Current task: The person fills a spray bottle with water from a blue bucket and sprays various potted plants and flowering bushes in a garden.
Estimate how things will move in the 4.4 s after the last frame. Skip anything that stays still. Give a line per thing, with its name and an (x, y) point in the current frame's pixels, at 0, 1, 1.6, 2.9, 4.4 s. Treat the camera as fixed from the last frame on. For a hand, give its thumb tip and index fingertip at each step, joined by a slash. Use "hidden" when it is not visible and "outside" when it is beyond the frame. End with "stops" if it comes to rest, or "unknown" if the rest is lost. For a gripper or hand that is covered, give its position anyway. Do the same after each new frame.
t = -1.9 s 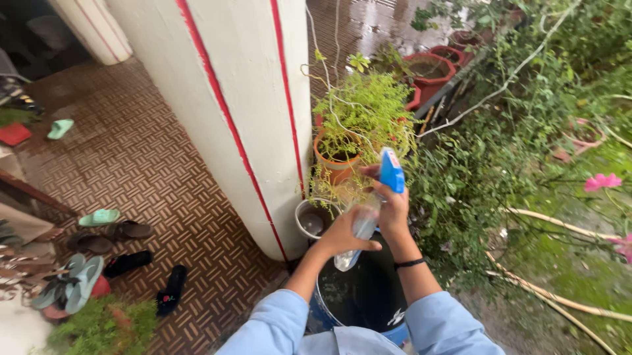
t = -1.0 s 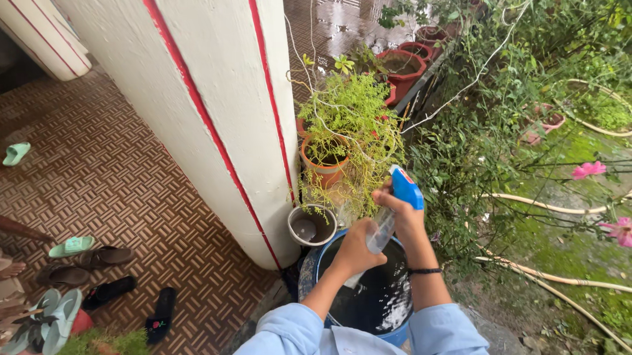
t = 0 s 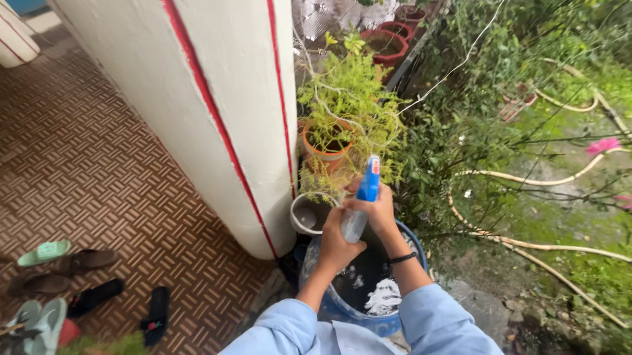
clear spray bottle with blue trigger head: (359, 209) (331, 228) (324, 219) (353, 213) (329, 228)
left hand: (364, 242)/(349, 212) (334, 254)/(324, 234) (331, 248)/(320, 225) (359, 237)/(344, 210) (340, 211)/(328, 187)
right hand: (348, 205)/(352, 189) (322, 223)/(322, 217) (314, 208)/(320, 199) (339, 179)/(350, 176) (333, 242)/(349, 186)

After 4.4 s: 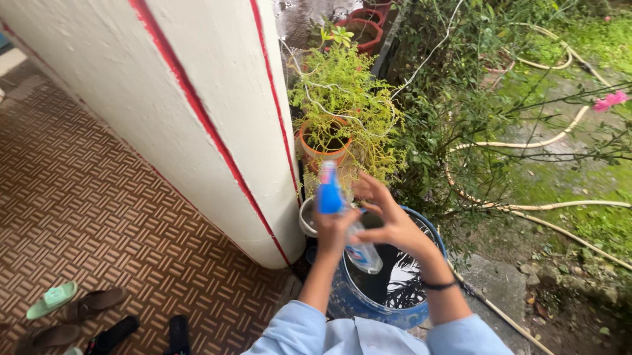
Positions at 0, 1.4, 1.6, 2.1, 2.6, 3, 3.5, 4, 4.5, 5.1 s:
clear spray bottle with blue trigger head: (348, 227) (507, 298) (557, 316) (556, 324) (547, 322) (533, 318) (552, 319) (565, 318) (597, 325) (590, 331)
left hand: (356, 207)/(339, 184) (519, 262)/(507, 256) (568, 283)/(556, 278) (566, 296)/(550, 292) (560, 295)/(543, 282) (576, 312)/(539, 282) (593, 340)/(537, 266) (570, 352)/(544, 300) outside/(565, 308) outside/(555, 326)
right hand: (356, 242)/(361, 180) (516, 331)/(520, 261) (562, 349)/(564, 267) (553, 336)/(531, 275) outside/(543, 276) (526, 320)/(524, 290) (564, 304)/(558, 286) (577, 309)/(581, 271) (620, 300)/(617, 279) (602, 291)/(596, 284)

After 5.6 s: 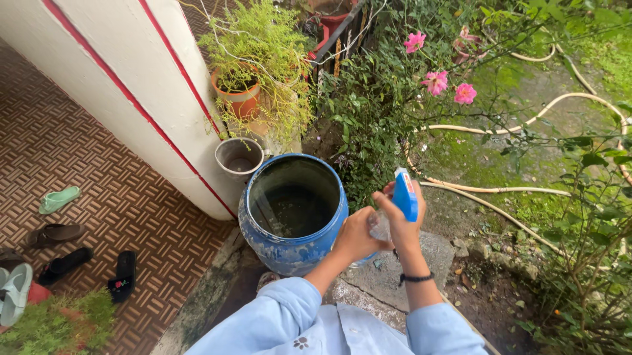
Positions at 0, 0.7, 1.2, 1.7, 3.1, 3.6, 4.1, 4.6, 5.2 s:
clear spray bottle with blue trigger head: (385, 221) (338, 190) (287, 148) (262, 116) (326, 144) (323, 153) (285, 136) (285, 140) (273, 136)
left hand: (392, 247)/(375, 224) (357, 211)/(337, 192) (259, 137)/(249, 123) (234, 56)/(224, 46) (274, 55)/(255, 49) (270, 67)/(256, 63) (231, 75)/(218, 71) (234, 70)/(227, 70) (259, 84)/(254, 80)
right hand: (376, 195)/(390, 187) (324, 163)/(334, 154) (274, 109)/(287, 99) (249, 68)/(264, 62) (303, 95)/(306, 89) (301, 102)/(303, 92) (281, 89)/(285, 84) (273, 100)/(279, 93) (271, 106)/(273, 96)

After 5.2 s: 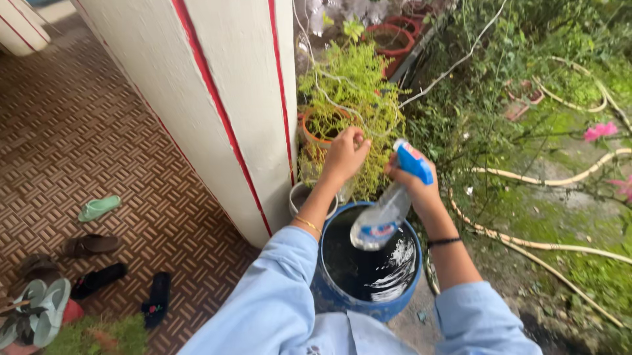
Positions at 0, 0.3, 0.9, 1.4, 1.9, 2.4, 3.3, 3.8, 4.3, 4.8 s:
clear spray bottle with blue trigger head: (388, 205) (389, 222) (421, 254) (472, 277) (552, 338) outside (585, 323) (561, 302) (566, 309) (557, 300)
left hand: (369, 141)/(360, 136) (357, 142)/(350, 135) (363, 154)/(357, 148) (418, 193)/(409, 172) (538, 353)/(544, 331) outside outside/(564, 304) (536, 320)/(526, 273) (544, 336)/(531, 286) (542, 326)/(540, 279)
right hand: (390, 172)/(393, 161) (389, 178)/(394, 174) (422, 217)/(427, 211) (466, 253)/(483, 248) (560, 318)/(603, 319) outside (627, 297)/(619, 286) (565, 282)/(598, 275) (585, 281)/(599, 284) (564, 271)/(576, 275)

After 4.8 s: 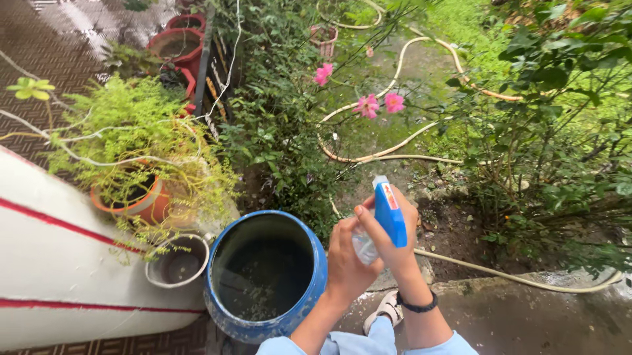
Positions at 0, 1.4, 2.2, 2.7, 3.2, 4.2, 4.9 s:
clear spray bottle with blue trigger head: (374, 231) (359, 246) (336, 236) (302, 240) (282, 260) (289, 289) (299, 284)
left hand: (384, 252)/(358, 221) (365, 265)/(352, 239) (352, 248)/(329, 224) (311, 230)/(286, 219) (258, 224)/(254, 222) (310, 253)/(303, 251) (319, 251)/(313, 249)
right hand: (360, 210)/(370, 206) (350, 224)/(355, 216) (323, 230)/(329, 215) (323, 286)/(322, 254) (317, 306)/(316, 267) (355, 238)/(341, 241) (365, 201)/(350, 199)

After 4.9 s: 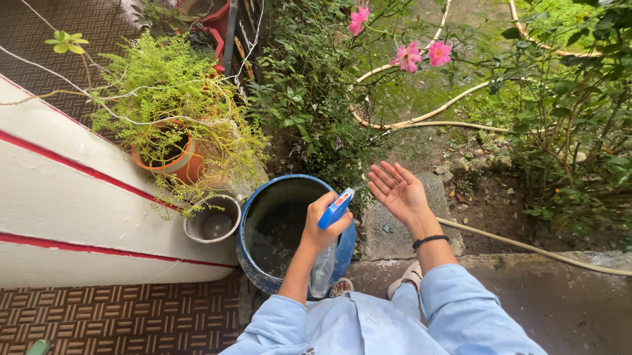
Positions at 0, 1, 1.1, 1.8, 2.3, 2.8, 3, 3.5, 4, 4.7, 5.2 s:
clear spray bottle with blue trigger head: (327, 245) (334, 248) (335, 251) (336, 237) (342, 240) (354, 237) (363, 239) (374, 231) (354, 226) (347, 183) (358, 174)
left hand: (348, 214)/(342, 212) (363, 225)/(354, 218) (364, 227)/(356, 219) (350, 218)/(347, 207) (361, 220)/(355, 211) (373, 216)/(366, 208) (385, 219)/(377, 211) (398, 212)/(391, 202) (376, 203)/(366, 195) (360, 152)/(353, 145) (385, 130)/(370, 133)
right hand: (398, 165)/(382, 163) (387, 156)/(370, 156) (390, 157)/(372, 157) (423, 145)/(396, 141) (428, 142)/(405, 135) (437, 149)/(417, 139) (443, 149)/(422, 138) (445, 150)/(425, 144) (393, 154)/(378, 146) (355, 200)/(353, 167) (343, 198)/(355, 152)

